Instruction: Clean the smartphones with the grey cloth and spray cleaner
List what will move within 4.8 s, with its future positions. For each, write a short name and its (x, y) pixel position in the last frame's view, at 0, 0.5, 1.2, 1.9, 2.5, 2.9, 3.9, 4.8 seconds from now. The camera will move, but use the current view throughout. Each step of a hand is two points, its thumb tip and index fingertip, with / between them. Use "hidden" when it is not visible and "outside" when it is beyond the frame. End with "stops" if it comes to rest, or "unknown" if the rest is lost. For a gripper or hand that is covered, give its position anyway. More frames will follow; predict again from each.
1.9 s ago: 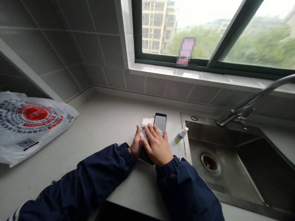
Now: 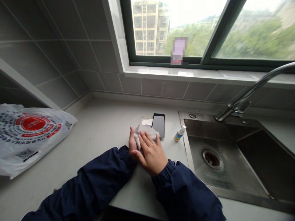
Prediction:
grey cleaning cloth: (145, 134) (144, 136) (142, 137) (139, 139) (138, 139) (141, 136) (142, 135) (146, 136)
pink smartphone: (142, 136) (142, 132) (138, 132) (138, 131) (137, 131) (137, 131) (138, 131) (141, 129)
left hand: (133, 127)/(149, 129) (129, 126)/(148, 126) (124, 123)/(143, 122) (124, 124)/(145, 126) (123, 122)/(143, 121) (131, 125)/(149, 125) (124, 121)/(142, 119) (134, 123)/(142, 122)
right hand: (133, 152)/(137, 136) (135, 150)/(138, 137) (136, 151)/(141, 137) (129, 161)/(132, 142) (136, 154)/(137, 139) (134, 154)/(139, 134) (137, 152)/(140, 136) (150, 145)/(145, 134)

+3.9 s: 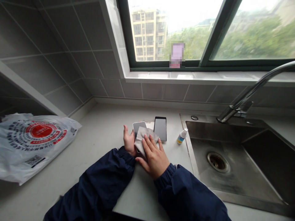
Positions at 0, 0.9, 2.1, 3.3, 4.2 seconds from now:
grey cleaning cloth: (144, 139) (148, 140) (148, 155) (144, 159) (144, 129)
pink smartphone: (140, 134) (143, 133) (145, 135) (142, 136) (143, 147)
left hand: (127, 125)/(143, 122) (136, 127)/(144, 126) (134, 126)/(149, 126) (135, 126)/(149, 127) (141, 131)/(150, 127)
right hand: (140, 156)/(142, 139) (152, 149)/(147, 138) (149, 144)/(146, 142) (145, 150)/(142, 149) (137, 149)/(139, 133)

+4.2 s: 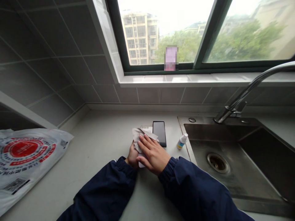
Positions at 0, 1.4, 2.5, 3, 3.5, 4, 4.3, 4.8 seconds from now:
grey cleaning cloth: (142, 137) (143, 136) (145, 156) (145, 137) (147, 138) (147, 152) (147, 140) (145, 150)
pink smartphone: (142, 156) (142, 157) (143, 144) (144, 149) (144, 154) (144, 145) (145, 153) (144, 145)
left hand: (139, 138)/(148, 134) (135, 136)/(146, 131) (131, 136)/(152, 139) (136, 137)/(149, 137) (135, 137)/(150, 133) (132, 135)/(153, 136) (136, 136)/(154, 134) (133, 135)/(151, 136)
right hand: (136, 159)/(137, 142) (139, 151)/(136, 136) (144, 177)/(137, 163) (142, 157)/(137, 142) (142, 153)/(141, 138) (145, 171)/(141, 155) (145, 154)/(145, 138) (142, 170)/(137, 158)

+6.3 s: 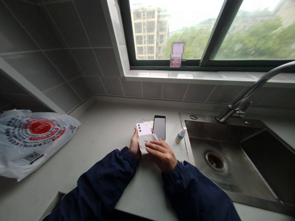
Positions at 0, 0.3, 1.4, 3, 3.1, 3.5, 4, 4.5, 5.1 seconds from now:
grey cleaning cloth: (147, 142) (147, 141) (150, 140) (152, 157) (154, 161) (157, 158) (157, 156) (158, 156) (160, 154)
pink smartphone: (145, 136) (144, 135) (146, 134) (145, 125) (145, 124) (146, 124) (146, 126) (148, 123) (148, 123)
left hand: (136, 128)/(153, 132) (135, 126)/(151, 130) (138, 123)/(151, 128) (141, 118)/(144, 119) (142, 116)/(143, 116) (144, 121)/(141, 117) (143, 124)/(140, 120) (156, 133)/(155, 123) (156, 131)/(156, 125)
right hand: (150, 153)/(145, 150) (152, 151)/(147, 148) (154, 149)/(149, 146) (153, 149)/(152, 151) (154, 147)/(152, 153) (160, 140)/(160, 143) (161, 142)/(165, 132) (161, 139)/(162, 131) (163, 138)/(160, 135)

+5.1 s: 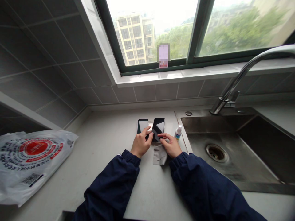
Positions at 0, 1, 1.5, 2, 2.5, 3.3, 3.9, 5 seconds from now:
grey cleaning cloth: (160, 155) (160, 161) (163, 149) (167, 138) (164, 136) (161, 138) (160, 136) (162, 144)
black smartphone: (158, 130) (149, 133) (145, 136) (149, 142) (149, 143) (148, 140) (145, 137) (145, 138)
left hand: (153, 133)/(152, 127) (138, 127)/(155, 126) (132, 128)/(151, 129) (140, 131)/(156, 134) (138, 130)/(157, 133) (138, 130)/(156, 132) (136, 130)/(152, 129) (137, 130)/(153, 129)
right hand: (161, 139)/(158, 136) (157, 143)/(155, 145) (163, 138)/(162, 135) (168, 139)/(169, 129) (166, 141)/(165, 134) (158, 141)/(161, 134) (161, 139)/(161, 138) (169, 134)/(168, 135)

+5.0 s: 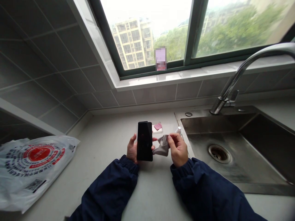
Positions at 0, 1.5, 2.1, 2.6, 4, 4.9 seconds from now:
grey cleaning cloth: (162, 146) (164, 144) (161, 143) (157, 155) (164, 147) (163, 143)
black smartphone: (145, 141) (146, 144) (145, 145) (144, 148) (148, 149) (144, 143)
left hand: (137, 133)/(152, 132) (138, 138)/(155, 137) (135, 140)/(155, 140) (132, 141)/(154, 141) (140, 144)/(159, 144) (136, 138)/(152, 136)
right hand: (169, 136)/(168, 137) (168, 137)/(166, 136) (167, 137)/(163, 136) (158, 143)/(157, 145) (166, 136)/(163, 137) (170, 134)/(168, 140)

